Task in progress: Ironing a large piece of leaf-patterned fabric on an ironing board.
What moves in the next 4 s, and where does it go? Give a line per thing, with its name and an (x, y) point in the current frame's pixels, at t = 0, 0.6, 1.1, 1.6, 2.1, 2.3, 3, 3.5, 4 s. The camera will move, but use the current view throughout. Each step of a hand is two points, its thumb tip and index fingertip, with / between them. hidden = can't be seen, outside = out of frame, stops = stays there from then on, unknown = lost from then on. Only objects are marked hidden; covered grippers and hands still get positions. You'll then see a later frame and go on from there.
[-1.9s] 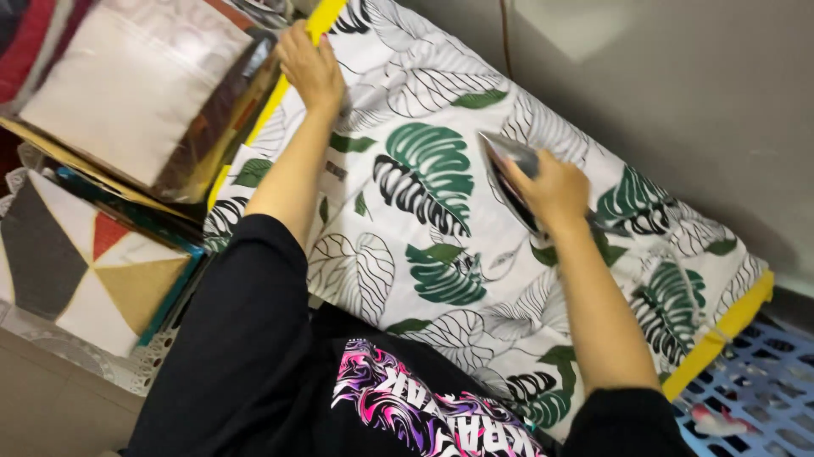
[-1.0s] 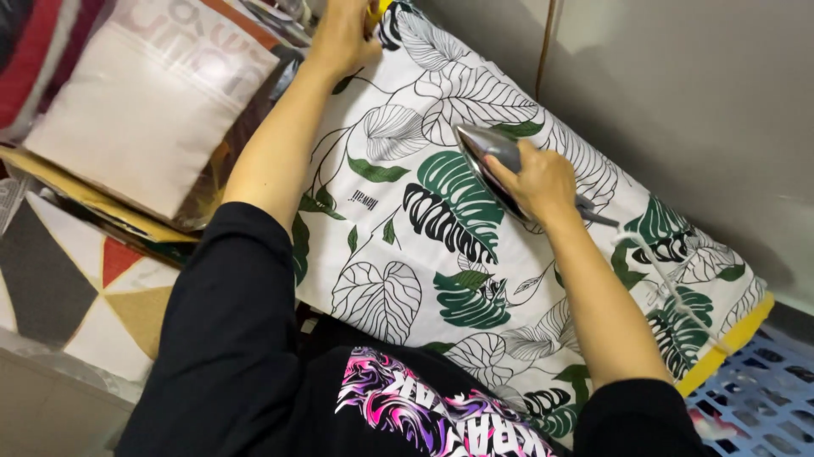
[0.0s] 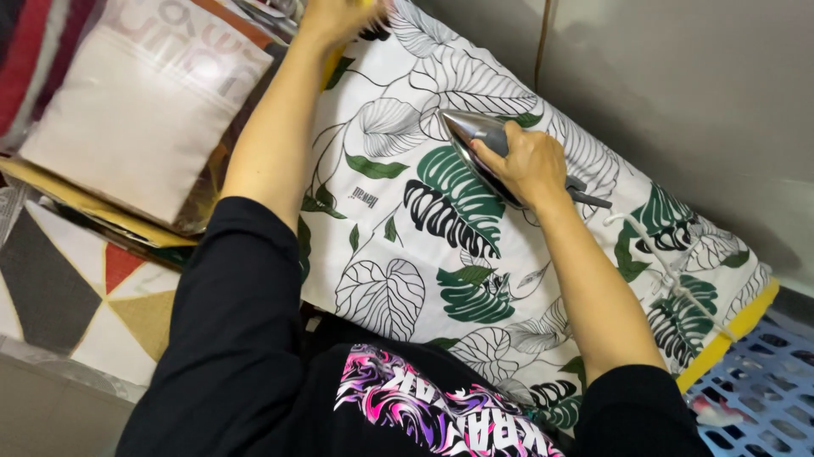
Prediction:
grey and silver clothes iron: (496, 155) (428, 107) (372, 99) (320, 147) (308, 200) (362, 238) (356, 91) (429, 271) (477, 140)
white leaf-patterned fabric: (490, 228) (474, 232) (458, 240) (435, 239) (433, 237) (440, 237) (433, 243) (456, 235) (495, 231)
left hand: (386, 32)/(361, 20) (349, 77)/(336, 62) (304, 168)/(287, 155) (259, 240)/(245, 217) (249, 231)/(232, 229) (252, 234)/(241, 237) (244, 232)/(237, 234) (247, 216)/(238, 212) (382, 242)/(373, 201)
right hand: (473, 144)/(507, 144) (404, 85)/(445, 92) (347, 72)/(389, 75) (293, 128)/(332, 127) (272, 206)/(306, 192) (315, 259)/(346, 242) (328, 66)/(364, 67) (391, 278)/(416, 265) (456, 130)/(489, 133)

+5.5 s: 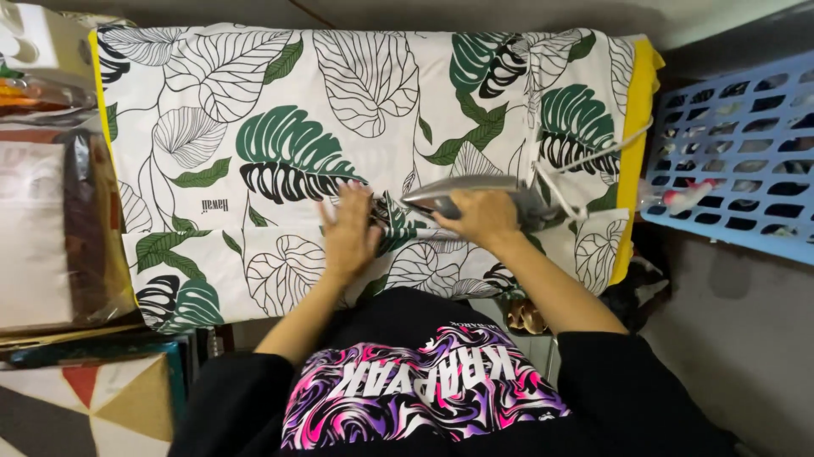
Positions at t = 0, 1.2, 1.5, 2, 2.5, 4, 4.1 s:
grey and silver clothes iron: (473, 203) (632, 170) (638, 78) (595, 49) (602, 103) (535, 48) (538, 60)
left hand: (372, 221)/(356, 187) (462, 204)/(467, 176) (492, 89)/(475, 76) (436, 76)/(431, 61) (437, 142)/(437, 132) (485, 277)/(510, 249) (484, 277)/(510, 249)
right hand: (431, 217)/(457, 210) (574, 153)/(605, 156) (571, 85)/(604, 87) (495, 75)/(524, 78) (511, 124)/(546, 128) (462, 83)/(494, 74) (457, 97)/(489, 87)

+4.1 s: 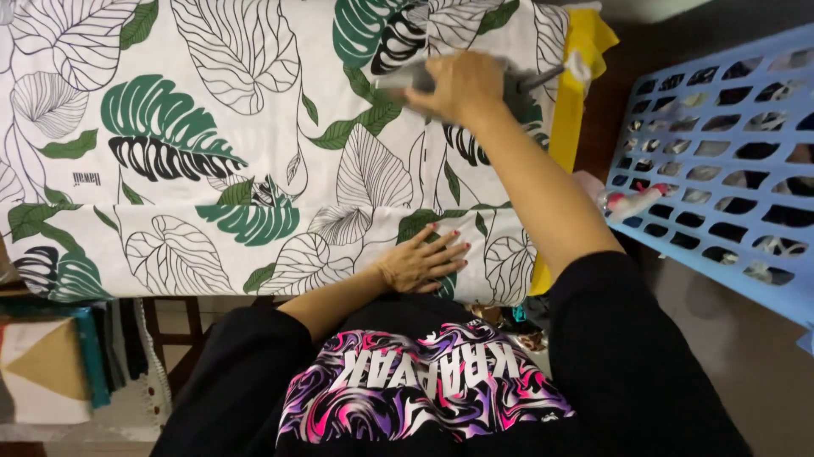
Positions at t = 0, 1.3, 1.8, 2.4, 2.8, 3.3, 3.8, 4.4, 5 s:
grey and silver clothes iron: (448, 89) (516, 77) (540, 114) stops
white leaf-patterned fabric: (273, 146) (273, 146) (273, 146) (334, 174) (330, 176) (335, 195) (348, 151) (361, 132) (366, 125)
left hand: (441, 287)/(467, 259) (443, 291)/(466, 258) (319, 271)/(322, 235) (122, 322)/(144, 300) (160, 323)/(154, 321) (33, 325)/(30, 321) outside (48, 98)/outside (58, 87)/outside
right hand: (403, 101)/(440, 90) (471, 81)/(500, 42) (532, 251)/(548, 222) (549, 273)/(538, 260) (556, 266)/(550, 265) (626, 217)/(619, 204) (645, 114)/(631, 118) (640, 126)/(622, 119) (663, 139)/(647, 132)

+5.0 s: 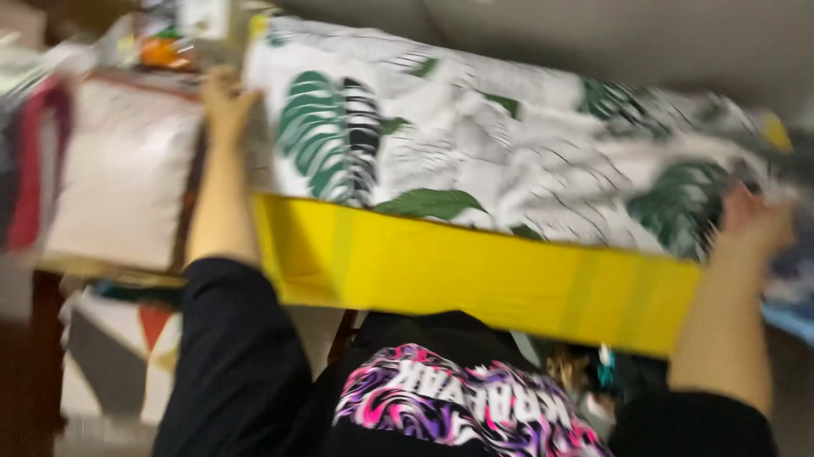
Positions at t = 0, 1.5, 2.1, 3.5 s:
grey and silver clothes iron: (712, 124) outside outside outside
white leaf-patterned fabric: (496, 146) (555, 149) stops
left hand: (259, 95)/(231, 72) (526, 207)/(554, 179) (644, 255)/(658, 207) (694, 248)/(720, 216)
right hand: (806, 197)/(786, 188) (745, 77)/(736, 81) outside outside

